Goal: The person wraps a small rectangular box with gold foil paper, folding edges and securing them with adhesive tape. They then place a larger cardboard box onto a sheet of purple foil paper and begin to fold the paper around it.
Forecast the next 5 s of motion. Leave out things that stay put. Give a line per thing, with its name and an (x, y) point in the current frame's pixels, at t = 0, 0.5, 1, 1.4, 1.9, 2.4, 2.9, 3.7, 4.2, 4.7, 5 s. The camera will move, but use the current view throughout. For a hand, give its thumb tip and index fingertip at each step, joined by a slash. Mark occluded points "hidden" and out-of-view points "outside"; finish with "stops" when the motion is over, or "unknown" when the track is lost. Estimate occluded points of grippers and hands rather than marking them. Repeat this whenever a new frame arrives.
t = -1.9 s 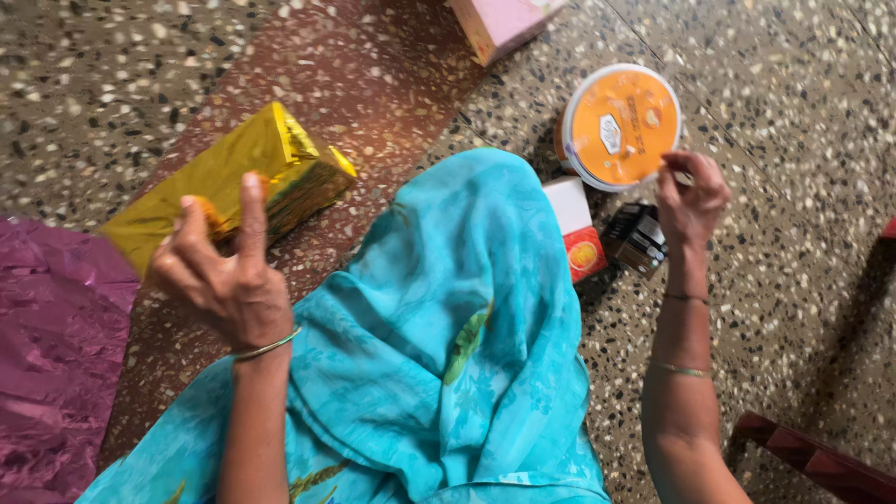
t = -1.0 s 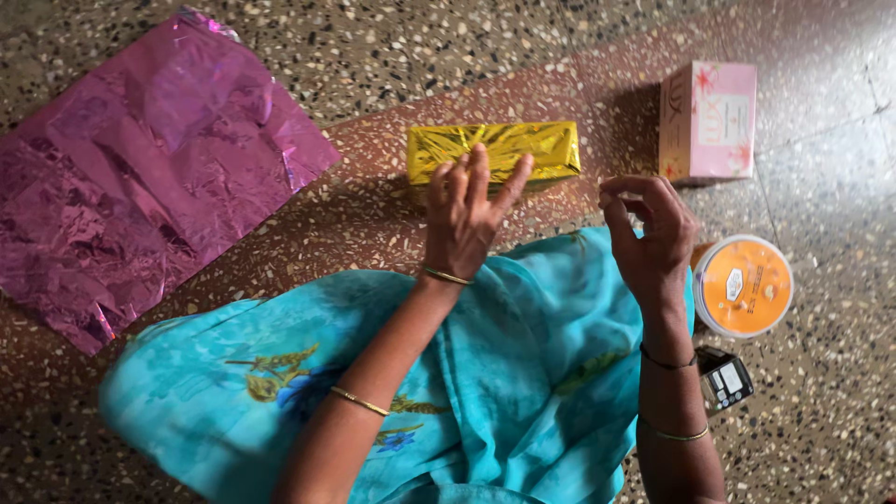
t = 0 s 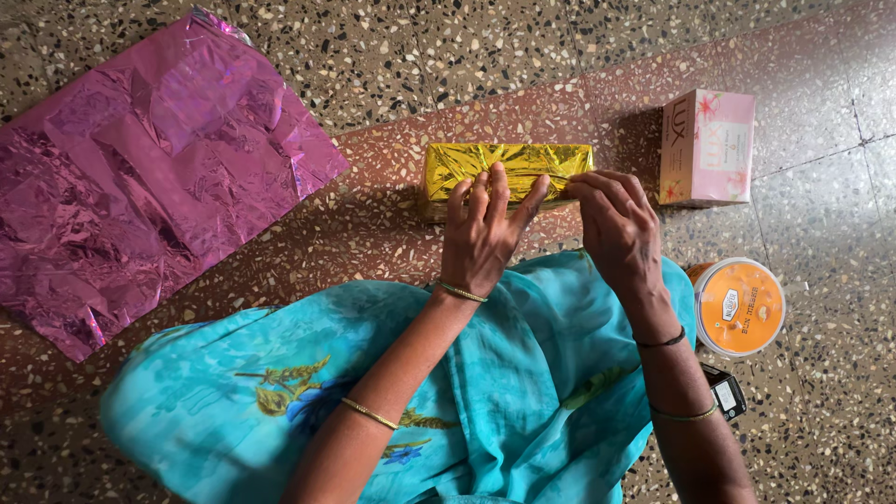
box wrapped in gold foil: (508, 176) (508, 175) (519, 174) (524, 173) (527, 172) (527, 174) (530, 172) (525, 174) stops
left hand: (507, 206)/(545, 173) (510, 205)/(545, 171) (509, 205)/(554, 174) (507, 204)/(563, 176) (510, 203)/(568, 177) (512, 204)/(568, 177) (510, 203)/(567, 176) (510, 203)/(562, 174) stops
right hand: (583, 197)/(573, 185) (578, 215)/(571, 189) (604, 248)/(608, 216) (606, 205)/(593, 179) (604, 194)/(606, 185) (607, 189)/(605, 178) (632, 183)/(629, 167) (633, 189)/(643, 186) (644, 185)/(644, 169) (650, 219)/(647, 209) (633, 216)/(636, 208)

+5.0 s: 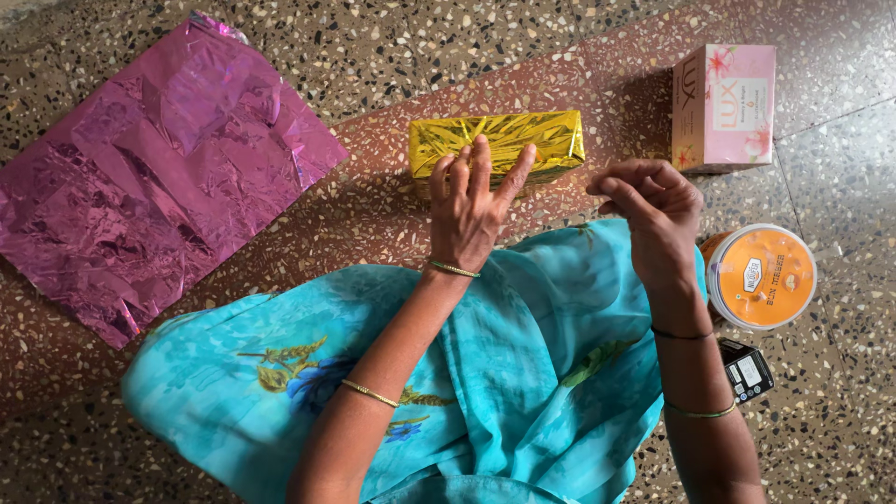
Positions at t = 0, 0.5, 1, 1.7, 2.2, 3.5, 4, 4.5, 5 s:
box wrapped in gold foil: (496, 148) (493, 147) (491, 148) (492, 147) (488, 145) (514, 134) (507, 157) (504, 155) (500, 157)
left hand: (489, 180)/(531, 143) (488, 176)/(528, 142) (486, 177)/(526, 142) (489, 177)/(526, 142) (484, 175)/(522, 135) (502, 170)/(551, 135) (470, 180)/(525, 151) (462, 178)/(511, 154) (459, 182)/(506, 157)
right hand: (611, 183)/(615, 175) (568, 140)/(570, 137) (573, 145)/(572, 144) (561, 162)/(560, 156) (548, 212)/(562, 158) (584, 158)/(583, 139) (678, 225)/(697, 203) (816, 286)/(823, 280) (824, 280)/(824, 276)

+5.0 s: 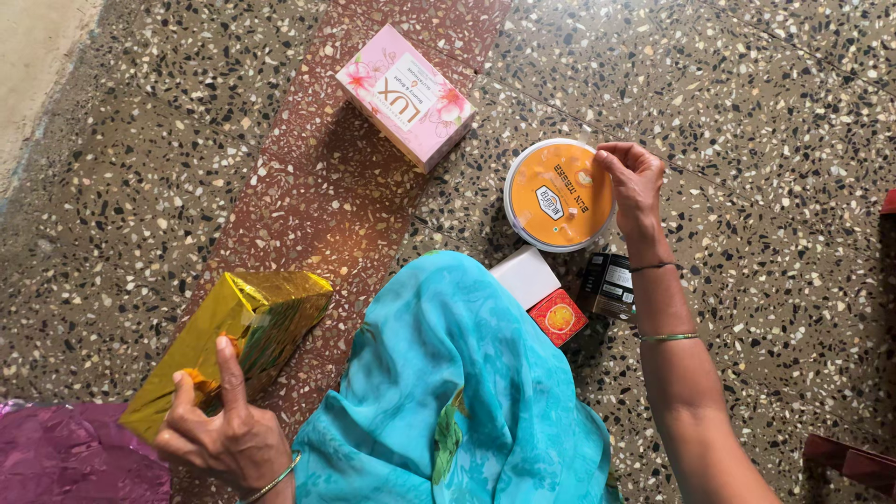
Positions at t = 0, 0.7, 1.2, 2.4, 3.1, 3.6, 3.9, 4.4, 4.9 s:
box wrapped in gold foil: (228, 350) (199, 347) (189, 354) (194, 357) (203, 352) (186, 361) (185, 361) (191, 349) (197, 354)
left hand: (214, 401)/(226, 353) (215, 381)/(214, 333) (220, 370)/(199, 334) (219, 373)/(187, 344) (202, 392)/(180, 382) (197, 393)/(164, 393) (205, 389)/(124, 406) (200, 389)/(182, 381) (192, 388)/(185, 383)
right hand: (600, 152)/(599, 147) (551, 176)/(549, 174) (255, 362)/(246, 360) (269, 344)/(264, 337) (268, 337)/(270, 330) (238, 389)/(233, 391) (231, 397)/(224, 393) (219, 399)/(215, 396) (177, 409)/(171, 403)

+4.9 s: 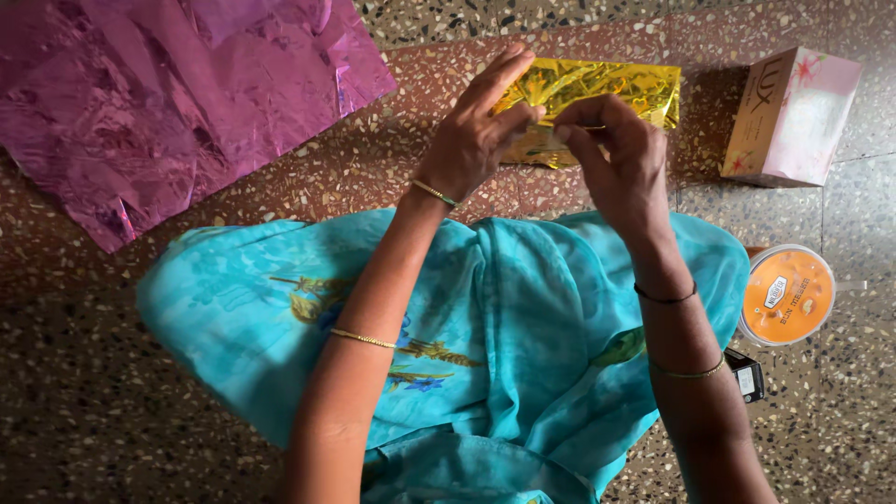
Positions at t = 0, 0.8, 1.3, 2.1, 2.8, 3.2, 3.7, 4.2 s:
box wrapped in gold foil: (588, 106) (582, 103) (580, 107) (584, 106) (589, 113) (631, 110) (620, 108) (612, 110)
left hand: (531, 119)/(535, 111) (543, 134)/(536, 108) (536, 124)/(527, 110) (539, 127)/(527, 114) (534, 135)/(525, 127) (580, 147)/(595, 89) (632, 150)/(684, 107) (620, 133)/(672, 116)
right hand: (565, 126)/(566, 117) (549, 118)/(548, 113) (545, 115)/(546, 109) (546, 106)/(550, 99) (571, 89)/(588, 81) (724, 168)/(731, 155) (698, 160)/(724, 137) (696, 156)/(708, 144)

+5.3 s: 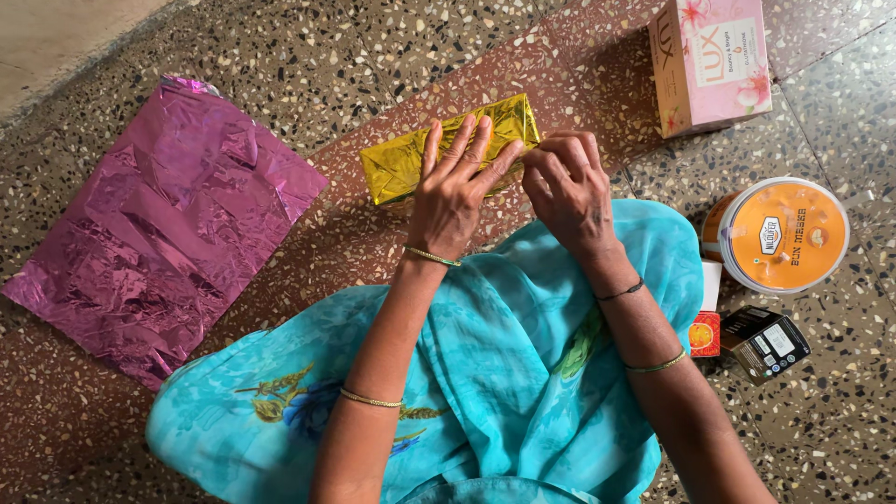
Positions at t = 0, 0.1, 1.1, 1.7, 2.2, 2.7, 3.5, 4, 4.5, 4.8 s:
right hand: (528, 167)/(526, 156) (529, 167)/(529, 161) (529, 160)/(531, 154) (532, 165)/(535, 161) (533, 168)/(536, 164) (541, 162)/(538, 134) (525, 169)/(526, 163) stops

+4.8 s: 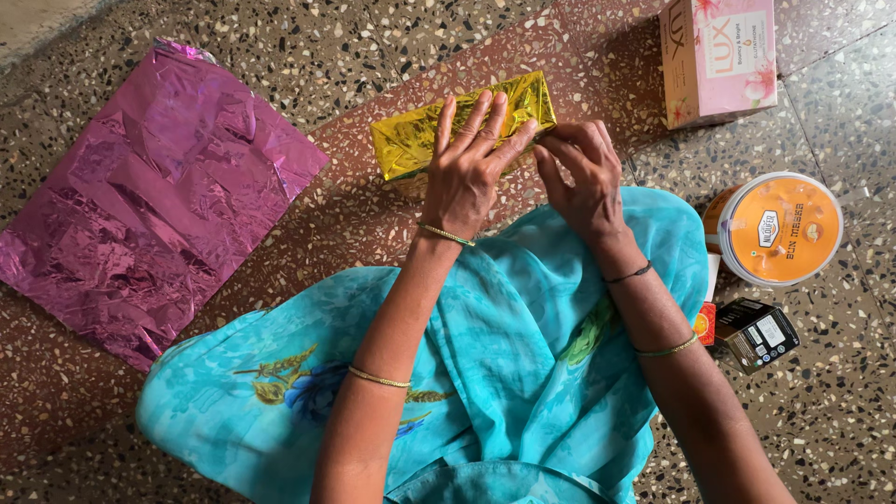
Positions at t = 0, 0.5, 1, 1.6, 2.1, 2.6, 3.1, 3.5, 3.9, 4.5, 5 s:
left hand: (492, 148)/(535, 118) (491, 149)/(536, 118) (498, 153)/(539, 117) (498, 158)/(542, 120) (498, 154)/(537, 116) (502, 155)/(499, 83) (535, 127)/(516, 73) (530, 126)/(516, 81) (520, 97)/(504, 43) (362, 155)/(365, 154) (362, 146)/(342, 120)
right hand: (537, 149)/(542, 140) (541, 136)/(564, 134) (548, 158)/(560, 150) (545, 136)/(552, 113) (543, 146)/(550, 120) (556, 150)/(565, 122) (548, 143)/(559, 106) (545, 142)/(550, 109) (553, 150)/(555, 116) (592, 110)/(569, 96) (600, 131)/(577, 126)

